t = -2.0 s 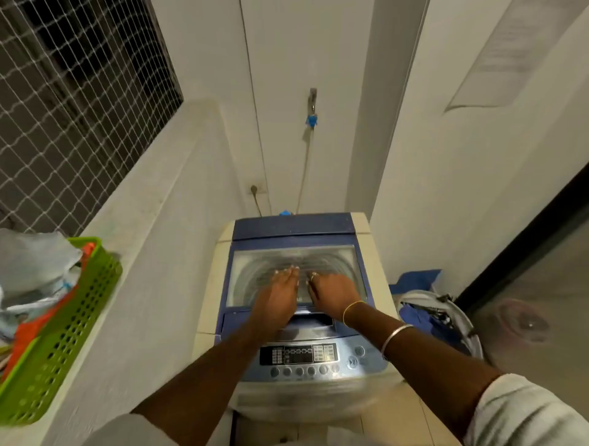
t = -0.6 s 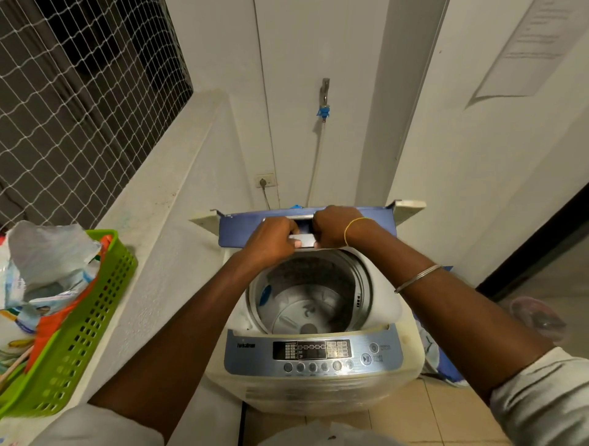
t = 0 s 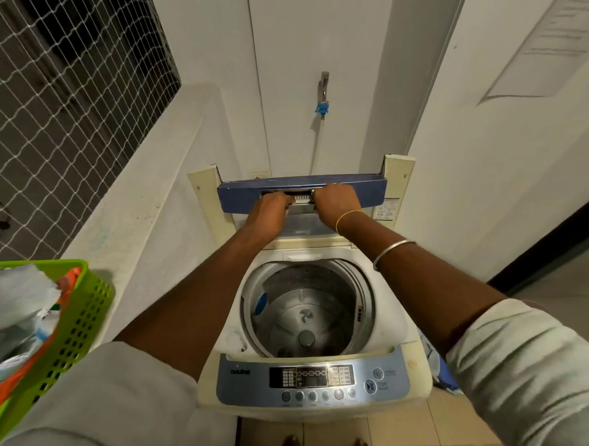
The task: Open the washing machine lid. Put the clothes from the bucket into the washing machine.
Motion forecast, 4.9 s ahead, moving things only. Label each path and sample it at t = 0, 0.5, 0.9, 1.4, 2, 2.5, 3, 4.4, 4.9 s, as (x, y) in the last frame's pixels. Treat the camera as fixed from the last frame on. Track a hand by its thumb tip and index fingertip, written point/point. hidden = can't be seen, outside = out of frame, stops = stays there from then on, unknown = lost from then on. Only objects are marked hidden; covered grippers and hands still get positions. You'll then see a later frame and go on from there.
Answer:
blue and grey clothes bundle: (445, 375) (445, 375) (445, 375) (445, 375) (445, 375) (445, 375) (445, 375) (450, 325) (482, 295)
left hand: (282, 208)/(289, 203) (284, 221)/(293, 194) (282, 226)/(294, 196) (284, 248)/(284, 221) (329, 330)/(316, 304) (399, 311)/(389, 288) (470, 296)/(462, 282) (440, 320)/(435, 320) (469, 282)/(470, 281)
right hand: (320, 205)/(322, 199) (321, 204)/(322, 197) (320, 214)/(315, 201) (314, 258)/(314, 229) (351, 338)/(352, 299) (419, 323)/(421, 293) (482, 310)/(481, 292) (464, 341)/(461, 334) (495, 296)/(497, 290)

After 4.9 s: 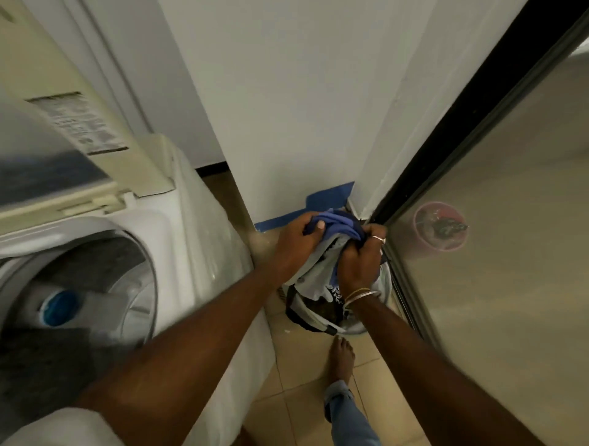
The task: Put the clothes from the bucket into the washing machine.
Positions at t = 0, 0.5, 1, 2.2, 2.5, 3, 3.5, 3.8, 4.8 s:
blue and grey clothes bundle: (329, 244) (88, 199) outside (133, 303) stops
black and white leaf-print garment: (335, 296) (335, 296) (335, 296) (335, 296) (335, 296) (329, 268) (336, 254) (328, 250) outside
left hand: (320, 222)/(323, 219) outside outside (327, 222)/(320, 228) (335, 232)/(330, 238) (314, 279)/(315, 248) (326, 257)/(321, 240) (307, 240)/(302, 223) outside
right hand: (353, 237)/(355, 228) outside outside (335, 232)/(340, 242) (353, 242)/(357, 248) (329, 277)/(346, 256) (343, 262)/(352, 252) (340, 244)/(348, 233) outside

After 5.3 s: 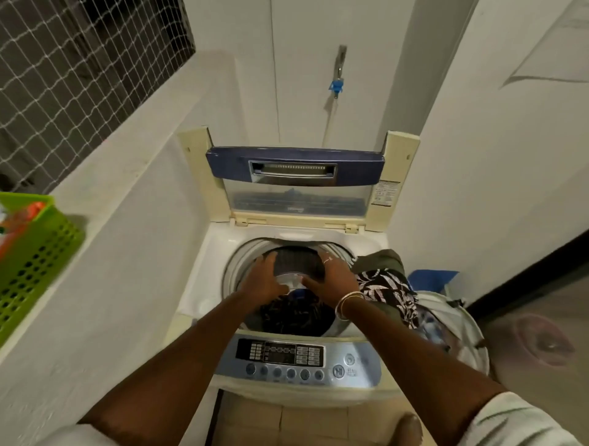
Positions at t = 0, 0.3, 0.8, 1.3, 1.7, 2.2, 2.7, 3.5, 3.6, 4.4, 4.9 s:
black and white leaf-print garment: (377, 290) (352, 277) (382, 287) (334, 260) (284, 255) (296, 306) stops
blue plaid shirt: (433, 329) (433, 329) (433, 329) (433, 329) (433, 329) (433, 329) (433, 329) (416, 328) (411, 329) (425, 328) (469, 289)
left hand: (296, 289)/(279, 256) (344, 299)/(338, 252) (374, 301)/(377, 263) (335, 256)/(332, 245) (285, 252)/(272, 227) (337, 243)/(330, 247) (454, 266)/(451, 268) (411, 321)/(412, 305) (407, 324)/(410, 305) (439, 318)/(439, 306) (490, 262)/(488, 248)
right hand: (301, 277)/(310, 257) (357, 279)/(378, 248) (384, 294)/(395, 274) (334, 251)/(343, 236) (281, 240)/(298, 222) (355, 237)/(359, 242) (467, 266)/(470, 276) (428, 330)/(436, 322) (420, 330)/(433, 318) (450, 317)/(450, 316) (440, 306)/(467, 301)

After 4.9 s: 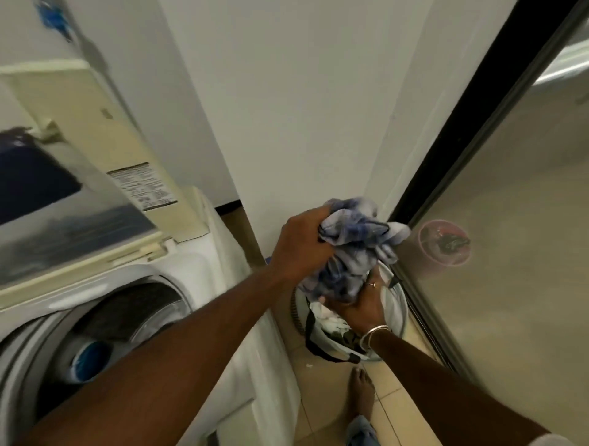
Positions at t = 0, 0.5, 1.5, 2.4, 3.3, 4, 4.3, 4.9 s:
blue plaid shirt: (354, 246) (220, 203) (151, 362) stops
white cloth: (329, 319) (329, 319) (329, 319) (329, 319) (322, 328) (335, 283) (275, 261) (51, 291)
left hand: (344, 228)/(339, 205) (38, 264)/(40, 227) (25, 423)/(22, 387) (329, 253)/(328, 263) (317, 306)/(318, 300) (339, 256)/(331, 255) (247, 243)/(239, 242) outside
right hand: (321, 295)/(352, 269) (219, 256)/(229, 242) (76, 373)/(95, 333) (339, 256)/(341, 261) (341, 315)/(342, 310) (358, 275)/(358, 267) (284, 257)/(286, 251) outside

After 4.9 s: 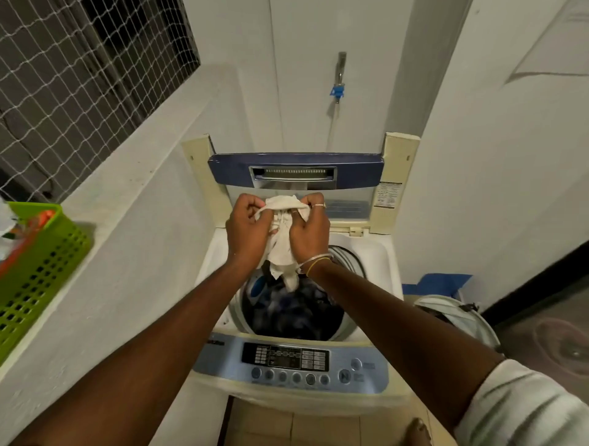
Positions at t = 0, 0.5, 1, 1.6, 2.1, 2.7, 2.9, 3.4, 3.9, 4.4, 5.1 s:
white cloth: (282, 232) (305, 292) (305, 292) (305, 292) (305, 292) (305, 292) (305, 292) (305, 292) (305, 292) (305, 292) hidden
olive green garment: (474, 308) (474, 308) (474, 308) (474, 308) (426, 338) (456, 315) (464, 289) (327, 236) (284, 307) stops
left hand: (266, 211)/(263, 207) (298, 267)/(294, 261) (441, 265)/(433, 271) (451, 323)/(447, 316) (420, 332)/(418, 324) (463, 293)/(460, 299) (478, 265)/(471, 271) (329, 216)/(326, 223) (295, 271)/(297, 263) (436, 260)/(436, 261) (452, 321)/(449, 319)
right hand: (298, 213)/(300, 206) (320, 267)/(326, 255) (449, 273)/(451, 279) (456, 333)/(455, 331) (425, 351)/(441, 354) (477, 307)/(468, 307) (488, 280)/(478, 279) (349, 221)/(340, 222) (309, 265)/(316, 253) (437, 268)/(440, 265) (460, 324)/(463, 321)

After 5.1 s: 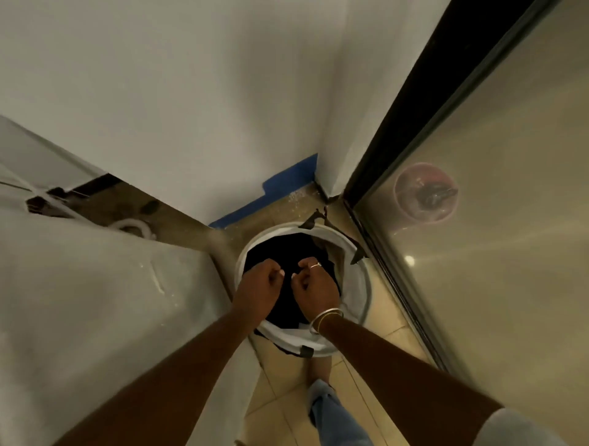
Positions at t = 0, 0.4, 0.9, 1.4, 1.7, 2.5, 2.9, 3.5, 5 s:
black garment: (287, 271) (283, 277) (288, 283) (269, 304) outside hidden hidden outside outside
left hand: (282, 276)/(280, 272) (285, 285)/(267, 243) (276, 277)/(273, 264) (251, 297)/(251, 289) outside unknown
right hand: (293, 276)/(297, 265) (288, 292)/(291, 247) (302, 282)/(297, 267) (290, 299)/(288, 293) outside/(71, 377) unknown

